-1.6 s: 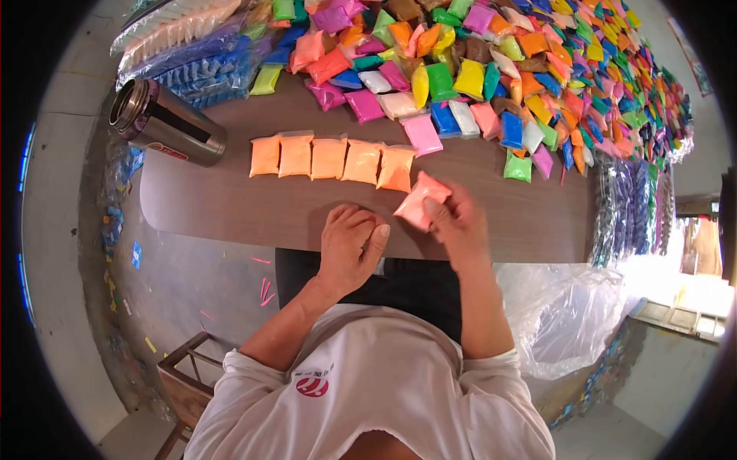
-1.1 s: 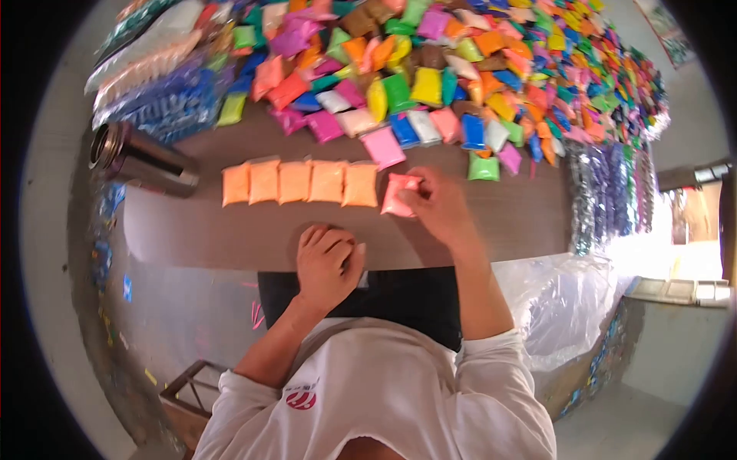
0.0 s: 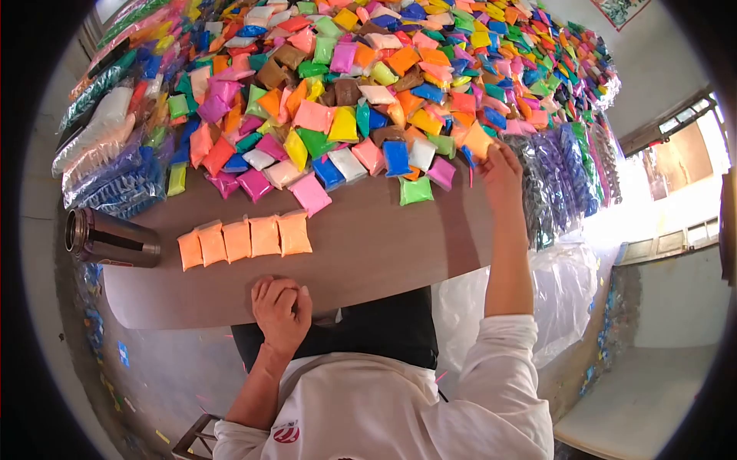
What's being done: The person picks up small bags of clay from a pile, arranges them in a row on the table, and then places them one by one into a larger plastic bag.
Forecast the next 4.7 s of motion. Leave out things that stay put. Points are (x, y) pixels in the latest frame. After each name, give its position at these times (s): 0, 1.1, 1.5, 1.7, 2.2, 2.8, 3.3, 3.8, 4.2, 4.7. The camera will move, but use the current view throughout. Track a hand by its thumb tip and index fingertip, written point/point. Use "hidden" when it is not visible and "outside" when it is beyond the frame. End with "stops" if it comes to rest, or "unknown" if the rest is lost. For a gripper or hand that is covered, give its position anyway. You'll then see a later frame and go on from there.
orange clay bag: (477, 140) (300, 280) (295, 279) (295, 278) (303, 281) (301, 290) (338, 232) (324, 235) stops
left hand: (303, 290)/(297, 299) (304, 301)/(296, 298) (299, 296)/(294, 302) (298, 297)/(294, 302) (305, 305)/(291, 303) (295, 301)/(295, 303) (306, 303)/(296, 307) (305, 298)/(296, 306) stops
right hand: (491, 149)/(486, 141) (309, 291)/(309, 290) (314, 275)/(311, 280) (327, 266)/(336, 255) (299, 284)/(296, 280) (299, 295)/(296, 287) (338, 232)/(345, 217) (325, 239)/(334, 231) (327, 237)/(333, 232) (434, 206)/(432, 201)

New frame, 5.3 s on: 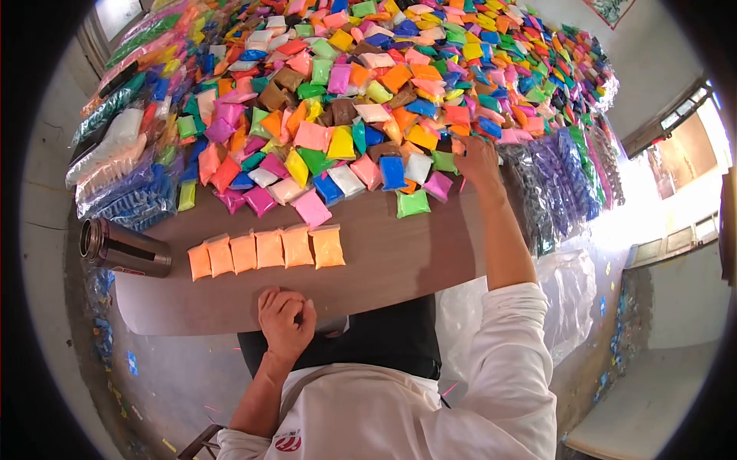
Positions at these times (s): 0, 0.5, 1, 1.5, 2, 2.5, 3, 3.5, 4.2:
orange clay bag: (458, 147) (459, 146) (429, 189) (292, 294) (305, 296) (296, 294) (292, 293) (293, 291) (308, 291)
left hand: (307, 302)/(302, 312) (305, 303)/(301, 312) (308, 303)/(301, 310) (304, 310)/(299, 306) (308, 312)/(299, 308) (296, 305)/(299, 301) (290, 304)/(297, 301) (289, 303)/(296, 300) (308, 314)/(298, 311)
right hand: (458, 153)/(462, 140) (462, 153)/(463, 142) (446, 198)/(438, 180) (317, 305)/(311, 294) (305, 301)/(304, 284) (348, 273)/(332, 269) (391, 290)/(393, 308) (379, 287)/(382, 290) (302, 295)/(299, 289)

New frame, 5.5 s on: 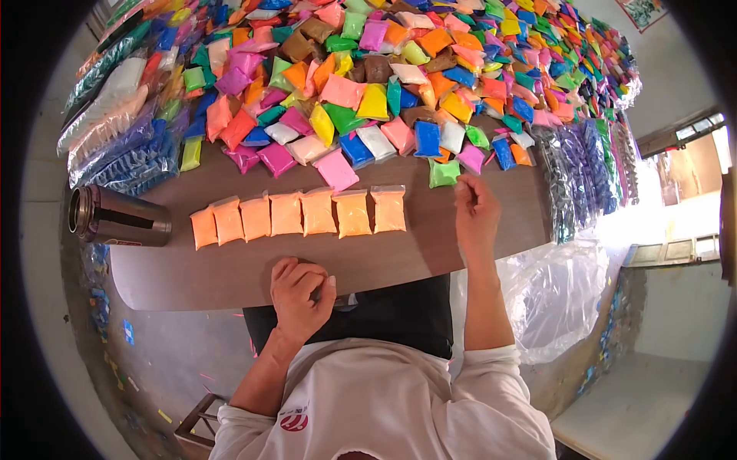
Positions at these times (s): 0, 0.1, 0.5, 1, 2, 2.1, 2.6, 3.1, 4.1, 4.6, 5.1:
orange clay bag: hidden hidden hidden hidden (446, 119) (454, 125) (470, 181) (433, 213) (428, 207) stops
orange clay bag: hidden hidden hidden hidden hidden hidden hidden hidden hidden (443, 91) (462, 100)
right hand: (459, 184)/(459, 180) (466, 178)/(469, 171) (459, 174)/(476, 152) (452, 149)/(455, 127) (444, 129)/(452, 118) (454, 129)/(461, 120) (469, 187)/(474, 177) (435, 229)/(440, 210) (451, 185)/(455, 170) (437, 100)/(441, 98) (475, 107)/(468, 94)

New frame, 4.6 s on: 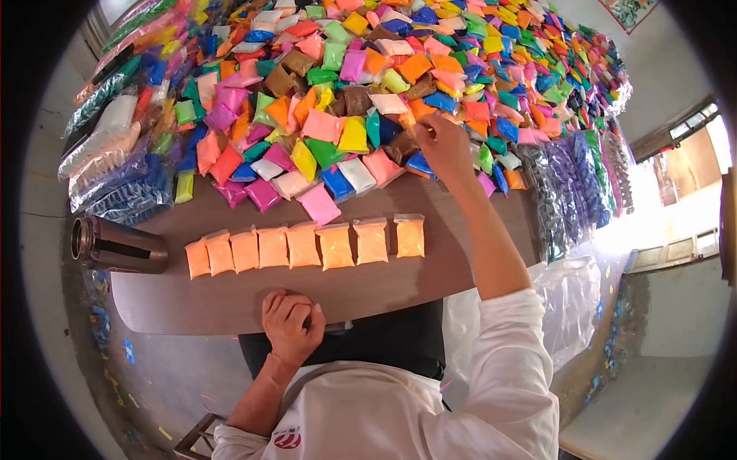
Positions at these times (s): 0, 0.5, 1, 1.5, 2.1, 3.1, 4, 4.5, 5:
orange clay bag: (421, 120) (440, 128) (470, 205) (443, 232) (423, 236) stops
orange clay bag: hidden hidden hidden hidden hidden hidden (339, 299) (313, 302) (314, 294)
right hand: (415, 130)/(420, 126) (453, 134)/(447, 121) (468, 212)/(470, 203) (446, 248)/(447, 224) (425, 245)/(432, 225) (451, 117)/(459, 113) (347, 308)/(339, 288) (306, 306)/(306, 286) (307, 308)/(302, 301)

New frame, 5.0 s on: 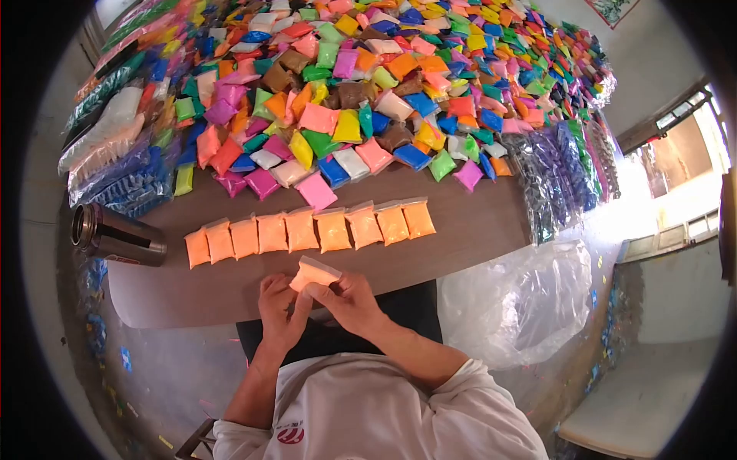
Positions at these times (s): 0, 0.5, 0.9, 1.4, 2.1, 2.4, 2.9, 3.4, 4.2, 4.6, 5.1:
orange clay bag: (313, 276) (442, 231) (442, 214) stops
orange clay bag: hidden hidden hidden hidden hidden hidden hidden (478, 83) (482, 84) (480, 119) (373, 201)
right hand: (308, 287)/(302, 282) (449, 228)/(443, 218) (448, 208)/(451, 207) (444, 217)/(450, 214) (464, 218)/(462, 216) (480, 193)/(478, 191) (490, 84)/(488, 78) (475, 86)/(478, 82) (485, 87)/(490, 81) (489, 127)/(486, 123) (391, 206)/(388, 199)

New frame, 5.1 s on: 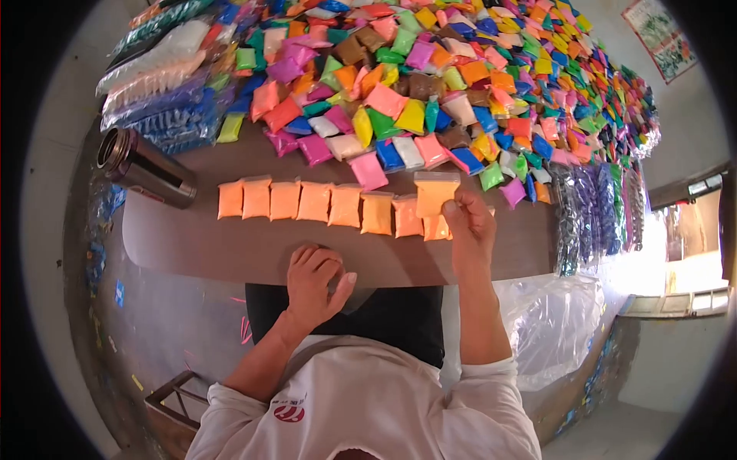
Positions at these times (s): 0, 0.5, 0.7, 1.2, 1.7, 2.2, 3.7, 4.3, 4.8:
orange clay bag: (435, 194) (352, 265) (354, 266) (355, 267) (357, 270) (507, 230) (500, 230) stops
right hand: (447, 203)/(443, 196) (366, 270)/(360, 268) (358, 268)/(352, 267) (357, 270)/(350, 270) (366, 265)/(361, 269) (515, 224)/(514, 225) (439, 219)/(448, 208) (376, 215)/(385, 203) (312, 209)/(315, 197)

